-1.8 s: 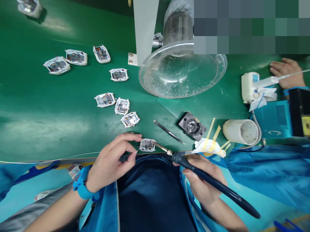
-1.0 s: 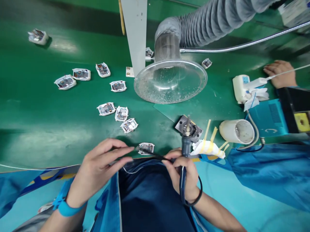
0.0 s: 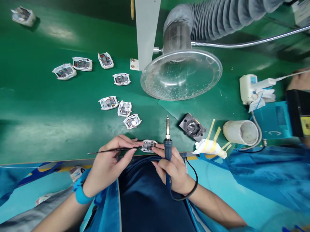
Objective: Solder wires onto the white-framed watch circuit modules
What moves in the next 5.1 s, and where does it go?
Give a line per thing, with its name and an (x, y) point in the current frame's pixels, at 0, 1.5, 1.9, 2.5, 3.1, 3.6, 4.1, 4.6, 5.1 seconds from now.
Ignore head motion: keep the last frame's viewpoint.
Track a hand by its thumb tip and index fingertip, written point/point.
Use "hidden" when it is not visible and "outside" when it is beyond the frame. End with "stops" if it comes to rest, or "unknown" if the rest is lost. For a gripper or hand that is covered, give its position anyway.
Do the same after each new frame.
soldering iron with dark blue handle: (168, 150) hidden (185, 168) (185, 168) (180, 158) (175, 157) (170, 156) (175, 154) (166, 155)
slim black tweezers: (114, 150) (118, 158) (118, 157) (118, 158) (116, 156) (111, 152) (116, 151) (120, 154) (118, 156)

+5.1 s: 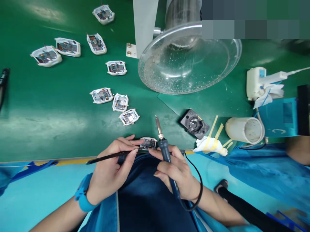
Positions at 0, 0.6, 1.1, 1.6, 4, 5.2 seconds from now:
soldering iron with dark blue handle: (166, 153) (187, 161) (190, 173) (187, 170) (186, 133) (170, 156)
slim black tweezers: (112, 156) (114, 160) (114, 160) (116, 158) (162, 128) (168, 132)
white-framed watch module: (148, 144) (149, 143) (148, 143) (148, 143) outside outside
white-framed watch module: (104, 14) (104, 14) (104, 14) (104, 14) outside (143, 135)
left hand: (135, 150)/(136, 152) (136, 151)/(137, 153) (136, 152)/(138, 152) (136, 151)/(139, 152) outside unknown
right hand: (156, 174)/(155, 172) (182, 177)/(180, 154) (178, 171)/(177, 169) (171, 167)/(167, 167) (176, 140)/(170, 142) (158, 172)/(157, 172)

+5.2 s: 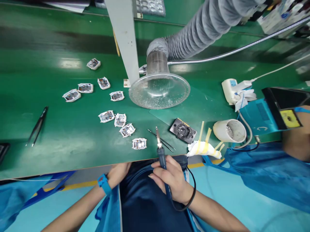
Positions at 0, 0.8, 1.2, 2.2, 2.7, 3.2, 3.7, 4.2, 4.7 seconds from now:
soldering iron with dark blue handle: (162, 160) (157, 154) (150, 143) (171, 167) (171, 167) (172, 168) (172, 167) (177, 145) (173, 154)
slim black tweezers: (162, 140) (162, 140) (162, 140) (162, 140) (162, 140) (162, 140) (162, 140) (160, 140) (140, 162)
white-framed watch module: (139, 144) (139, 144) (140, 146) (143, 149) stops
thin silver solder wire: hidden (70, 171) (72, 173) (80, 168) (82, 168) (82, 167) (81, 167) (70, 167) (28, 181)
right hand: (152, 174)/(151, 174) (148, 164)/(146, 166) (140, 155)/(139, 151) (161, 167)/(160, 168) (161, 166)/(158, 163) (161, 166)/(160, 165) (164, 165)/(161, 168) (163, 149)/(164, 154) (156, 163)/(161, 172)

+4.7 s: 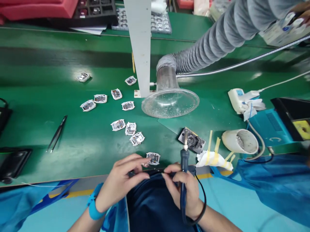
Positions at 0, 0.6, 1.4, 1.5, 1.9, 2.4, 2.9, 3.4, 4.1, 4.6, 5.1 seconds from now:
soldering iron with dark blue handle: (185, 164) (185, 160) (189, 162) (188, 163) (184, 164) (161, 167) (169, 163) (167, 165) (164, 163) (165, 162) (169, 161)
slim black tweezers: (150, 171) (112, 162) (118, 77) (107, 90) (89, 142) (104, 168) (124, 165) (125, 166) (125, 166) (126, 167) (126, 170)
white-framed watch module: (131, 81) (131, 81) (117, 86) (112, 96) (105, 136) stops
left hand: (149, 171)/(152, 166) (121, 157)/(126, 156) (119, 88)/(114, 88) (110, 102)/(107, 103) (100, 146)/(101, 153) (125, 158)/(126, 155) (143, 163)/(144, 162) stops
right hand: (167, 173)/(173, 183) (170, 168)/(175, 177) (174, 174)/(179, 181) (173, 174)/(178, 181) (170, 174)/(174, 183) (154, 178)/(152, 181) (160, 175)/(157, 180) (158, 177)/(157, 182) (155, 176)/(154, 180) (156, 174)/(154, 176) (160, 173)/(159, 176)

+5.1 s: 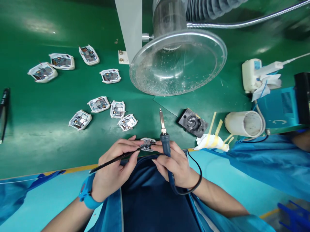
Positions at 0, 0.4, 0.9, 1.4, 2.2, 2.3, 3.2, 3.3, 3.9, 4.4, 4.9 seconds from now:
soldering iron with dark blue handle: (166, 148) (157, 148) (189, 158) (186, 167) (187, 167) (189, 168) (165, 155) (164, 155) (157, 153) (184, 158) (189, 170)
right hand: (155, 161)/(155, 164) (151, 163)/(149, 167) (180, 165)/(184, 151) (174, 166)/(171, 169) (176, 166)/(171, 166) (179, 167)/(174, 166) (155, 175)/(158, 173) (153, 173)/(156, 172) (147, 168)/(149, 168) (181, 183)/(177, 152) (176, 167)/(175, 166)

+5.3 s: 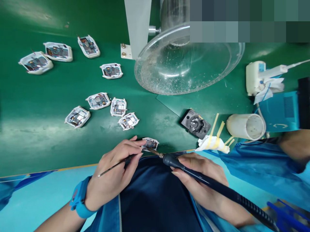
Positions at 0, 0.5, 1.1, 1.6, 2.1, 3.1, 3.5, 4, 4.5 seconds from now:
soldering iron with dark blue handle: (190, 171) (189, 172) (178, 152) (189, 137) (187, 134) (190, 150) (167, 159) (165, 147) (141, 134)
slim black tweezers: (119, 164) (119, 164) (124, 159) (163, 134) (162, 133) (167, 132) stops
white-framed watch module: (150, 144) (150, 145) (151, 144) (145, 147) (77, 15) (59, 16) stops
white-framed watch module: (77, 117) (77, 117) (77, 117) (77, 117) (77, 117) (77, 117) (77, 117) (77, 117) (133, 138)
thin silver solder wire: (22, 179) (22, 179) (22, 179) (22, 179) (22, 179) (22, 179) outside (19, 207) (13, 204)
left hand: (140, 154)/(143, 154) (140, 154)/(144, 155) (141, 156)/(144, 157) (142, 147)/(149, 138) (81, 12)/outside (145, 168)/(153, 161) (133, 158)/(141, 157) (121, 152)/(128, 149) (119, 149)/(121, 137)
right hand: (175, 169)/(171, 166) (174, 169)/(171, 166) (167, 170)/(164, 171) (180, 144)/(175, 146) (178, 143)/(173, 144) (177, 160)/(175, 162) (159, 176)/(155, 177) (150, 160)/(149, 162) (134, 151)/(132, 149)

